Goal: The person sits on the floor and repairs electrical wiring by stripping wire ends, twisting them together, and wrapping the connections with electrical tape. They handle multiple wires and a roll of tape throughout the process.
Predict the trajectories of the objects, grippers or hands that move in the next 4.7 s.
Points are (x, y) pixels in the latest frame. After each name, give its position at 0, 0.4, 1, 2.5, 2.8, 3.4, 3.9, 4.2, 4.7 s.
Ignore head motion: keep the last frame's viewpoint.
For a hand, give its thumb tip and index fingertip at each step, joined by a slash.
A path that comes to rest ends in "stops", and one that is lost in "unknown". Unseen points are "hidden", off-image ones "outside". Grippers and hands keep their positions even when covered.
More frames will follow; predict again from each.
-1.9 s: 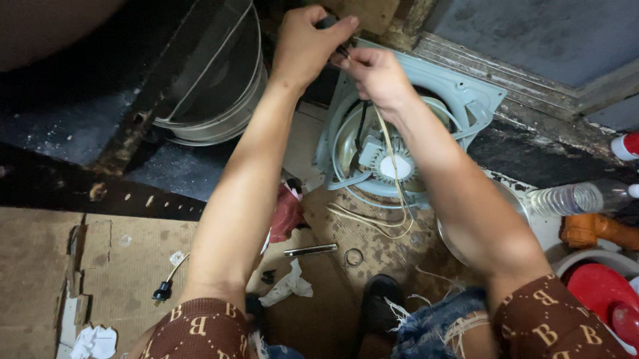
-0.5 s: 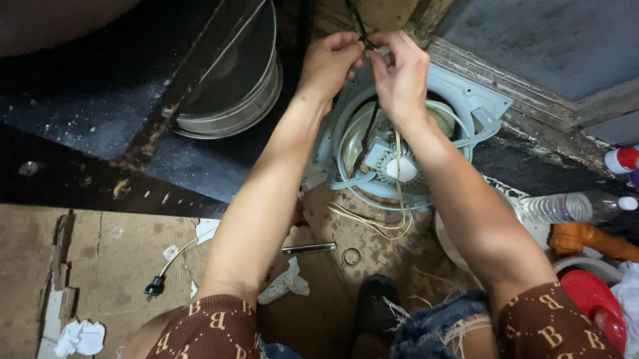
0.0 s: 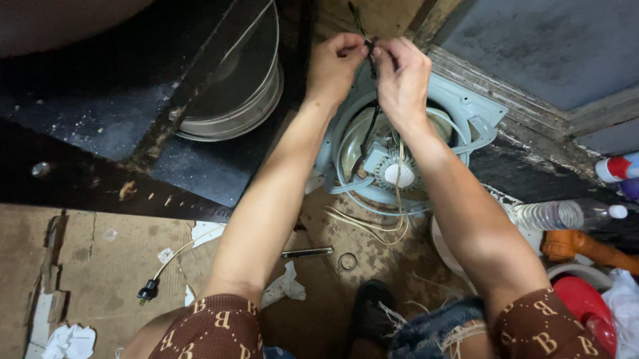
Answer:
cream power cord with black plug: (400, 168) (400, 165) (400, 168) (387, 170) (386, 168) (383, 164) (375, 170) (376, 171) (381, 170)
left hand: (373, 37)/(369, 31) (370, 31)/(339, 28) (371, 20)/(380, 16) (351, 48)/(347, 51) (353, 44)/(351, 50) (358, 41)/(345, 38) (350, 36)/(332, 35) (353, 18)/(349, 25) (346, 33)/(346, 30)
right hand: (380, 50)/(380, 47) (372, 53)/(373, 55) (362, 51)/(360, 51) (343, 55)/(344, 51) (358, 39)/(354, 53) (358, 63)/(346, 64) (355, 47)/(354, 45) (354, 47)/(352, 37) (348, 52)/(346, 43)

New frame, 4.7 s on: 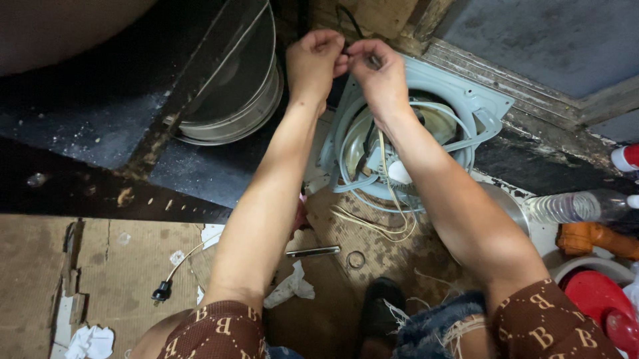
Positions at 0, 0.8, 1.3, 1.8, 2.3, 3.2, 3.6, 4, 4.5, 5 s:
left hand: (344, 31)/(344, 28) (357, 41)/(354, 42) (351, 46)/(348, 43) (360, 40)/(363, 38) (362, 36)/(364, 38) (355, 19)/(354, 28) (354, 33)/(356, 25) (355, 50)/(352, 47) (363, 57)/(354, 57) (363, 56)/(364, 49)
right hand: (347, 50)/(344, 41) (354, 46)/(355, 43) (356, 49)/(350, 47) (350, 56)/(355, 50) (357, 46)/(355, 34) (351, 59)/(361, 52) (365, 38)/(362, 33) (352, 39)/(350, 43) (359, 52)/(352, 45) (353, 49)/(357, 55)

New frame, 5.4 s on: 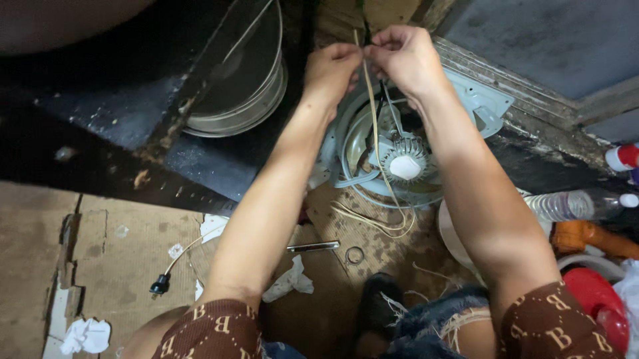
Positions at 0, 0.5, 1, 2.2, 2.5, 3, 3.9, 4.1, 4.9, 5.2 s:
left hand: (366, 49)/(366, 48) (372, 26)/(376, 33) (366, 43)/(371, 46) (365, 37)/(355, 35) (362, 31)/(356, 31) (367, 38)/(367, 33) (373, 42)/(374, 39) (372, 44)/(373, 43) (373, 22)/(377, 28) (376, 19)/(379, 24)
right hand: (364, 45)/(368, 44) (388, 49)/(373, 39) (358, 30)/(356, 30) (363, 48)/(361, 39) (367, 42)/(364, 41) (372, 37)/(370, 39) (363, 47)/(360, 42) (361, 49)/(360, 44) (372, 46)/(371, 37) (373, 36)/(373, 28)

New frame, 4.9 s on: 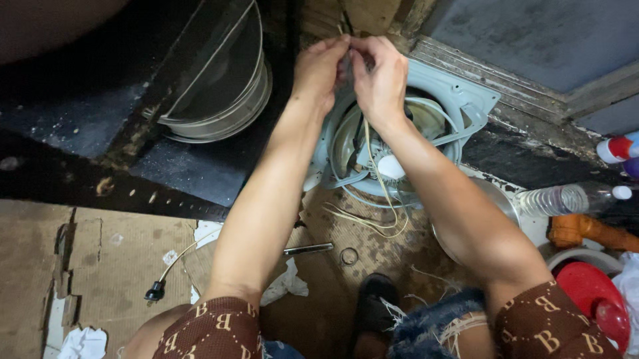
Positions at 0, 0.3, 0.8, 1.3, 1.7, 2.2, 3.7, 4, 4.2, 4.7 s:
cream power cord with black plug: (370, 158) (374, 161) (389, 165) (384, 156) (379, 157) (383, 160) (380, 149) (378, 150) (381, 144) (384, 145)
black fan cable: (346, 20) (348, 19) (362, 33) (345, 8) (345, 10) (343, 8) (354, 43) (360, 42) (353, 27) (356, 35)
left hand: (354, 23)/(359, 29) (357, 20)/(361, 25) (353, 24)/(354, 22) (336, 24)/(338, 23) (333, 27)/(337, 26) (335, 31)/(333, 24) (348, 17)/(352, 10) unknown
right hand: (354, 47)/(353, 38) (355, 37)/(355, 30) (368, 32)/(368, 27) (342, 31)/(346, 33) (337, 26)/(336, 29) (336, 27)/(338, 25) unknown

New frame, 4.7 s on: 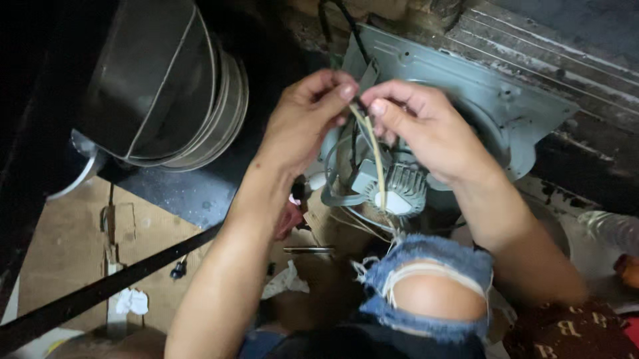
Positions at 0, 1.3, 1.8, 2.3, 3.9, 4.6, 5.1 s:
cream power cord with black plug: (380, 179) (354, 172) (377, 185) (379, 193) (389, 194) (388, 175) (355, 183)
black fan cable: (351, 30) (352, 22) (351, 6) (353, 17) (350, 15) hidden hidden
left hand: (352, 91)/(357, 90) (367, 75)/(375, 73) (375, 60)/(379, 61) (361, 68)/(365, 72) (374, 53)/(375, 62) (374, 38)/(381, 35) (338, 225)/(337, 221)
right hand: (373, 112)/(364, 108) (369, 92)/(355, 111) (371, 87)/(375, 90) (376, 83)/(364, 96) (375, 87)/(384, 82) (388, 73)/(383, 82) unknown

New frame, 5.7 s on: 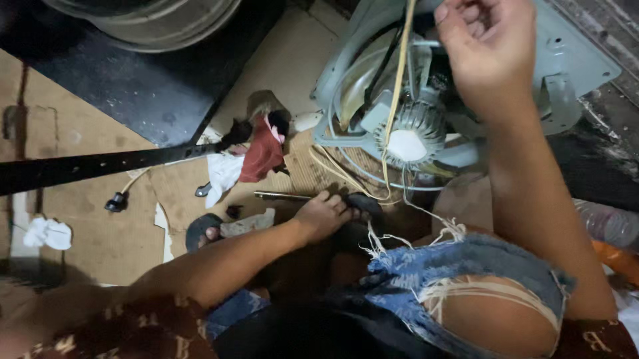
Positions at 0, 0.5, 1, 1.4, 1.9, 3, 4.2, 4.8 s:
black electrical tape roll: (349, 209) (357, 159) outside outside outside outside outside outside
cream power cord with black plug: (393, 110) (393, 110) (393, 110) (393, 110) (393, 110) (393, 110) (394, 80) (397, 87)
left hand: (339, 218)/(353, 209) outside outside outside outside outside outside outside
right hand: (441, 9)/(447, 14) outside outside outside outside outside outside outside

